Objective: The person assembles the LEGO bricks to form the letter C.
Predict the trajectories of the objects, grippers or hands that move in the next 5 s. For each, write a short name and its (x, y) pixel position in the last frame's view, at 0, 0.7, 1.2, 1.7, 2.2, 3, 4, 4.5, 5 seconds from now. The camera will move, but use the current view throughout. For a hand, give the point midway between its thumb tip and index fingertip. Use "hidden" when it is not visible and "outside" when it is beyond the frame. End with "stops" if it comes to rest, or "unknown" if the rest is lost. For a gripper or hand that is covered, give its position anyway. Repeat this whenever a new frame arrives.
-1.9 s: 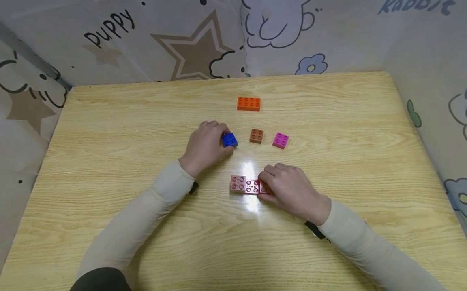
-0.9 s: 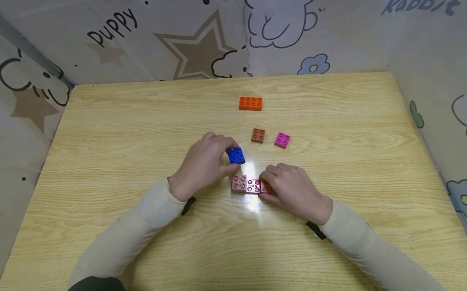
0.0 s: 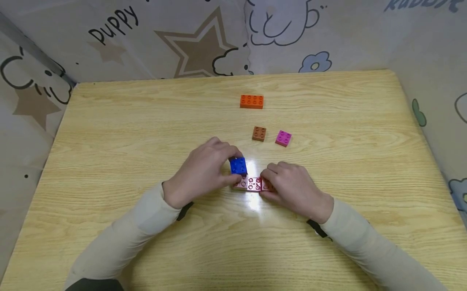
blue square brick: (239, 166) (240, 175) stops
left hand: (241, 171) (243, 179) stops
right hand: (261, 186) (261, 186) (261, 186) (261, 186) (261, 186) (260, 186) (250, 184) (259, 184) (259, 185)

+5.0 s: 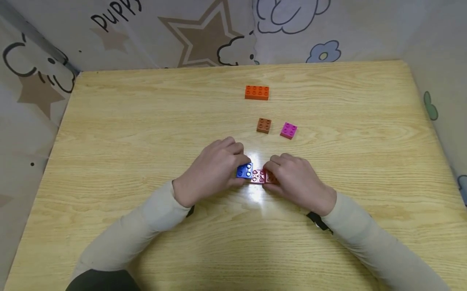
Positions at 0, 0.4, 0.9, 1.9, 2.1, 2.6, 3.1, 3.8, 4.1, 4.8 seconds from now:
brown square brick: (263, 125) (263, 125) (263, 125) (263, 125) (263, 125) (263, 125) (264, 127) (257, 125) (252, 127) (244, 157)
left hand: (246, 174) (246, 175) (247, 175) (246, 174) (248, 174) (253, 131) (264, 127) (257, 128) (252, 132) (245, 160)
right hand: (263, 178) (262, 178) (248, 172) (263, 178) stops

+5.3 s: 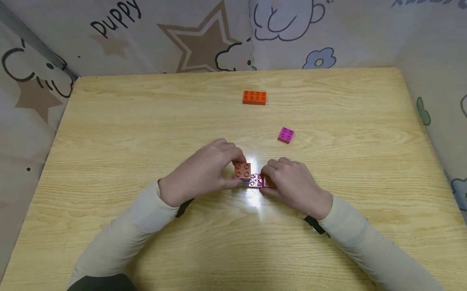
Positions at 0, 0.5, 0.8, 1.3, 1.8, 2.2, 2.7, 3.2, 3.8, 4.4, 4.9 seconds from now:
long orange brick: (255, 98) (255, 98) (255, 98) (255, 98) (255, 98) (255, 98) (253, 98) (258, 100) (261, 148) (258, 171) (257, 172)
right hand: (262, 183) (260, 183) (248, 175) (244, 177) (248, 171) (259, 115) (249, 99) (253, 102) (254, 149) (249, 172) (247, 173)

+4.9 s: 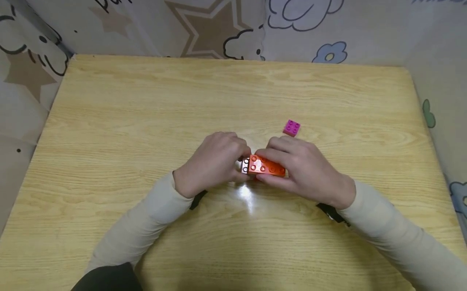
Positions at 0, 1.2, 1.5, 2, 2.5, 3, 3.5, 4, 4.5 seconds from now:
magenta square brick: (292, 128) (292, 128) (292, 128) (292, 128) (292, 128) (292, 128) (293, 128) (293, 140) (292, 168)
left hand: (244, 173) (246, 174) (243, 172) (244, 172) (246, 173) (260, 169) (261, 170) (258, 172) (263, 170)
right hand: (256, 167) (259, 162) (257, 167) (257, 169) (258, 171) (261, 171) (287, 128) (287, 142) (281, 169)

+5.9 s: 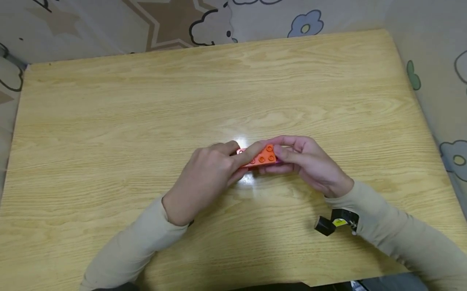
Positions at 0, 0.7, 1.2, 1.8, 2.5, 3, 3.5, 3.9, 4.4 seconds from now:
brown square brick: hidden hidden hidden hidden hidden (232, 156) (230, 147) (228, 124) (233, 124)
long orange brick: (261, 156) (261, 156) (261, 156) (261, 156) (261, 156) (257, 157) (253, 140) (246, 115) (247, 115)
magenta square brick: (278, 160) (279, 158) (278, 157) (277, 156) (276, 155) (276, 155) (273, 145) (262, 122) (262, 123)
red, green and brown brick assembly: (254, 171) (254, 171) (254, 171) (254, 171) (254, 171) (254, 169) (250, 164) (249, 160) (250, 157)
left hand: (257, 155) (258, 154) (257, 155) (256, 156) (255, 156) (255, 157) (249, 137) (242, 120) (243, 119)
right hand: (265, 149) (265, 148) (264, 147) (260, 148) (269, 159) (263, 164) (261, 160) (263, 150) (262, 148)

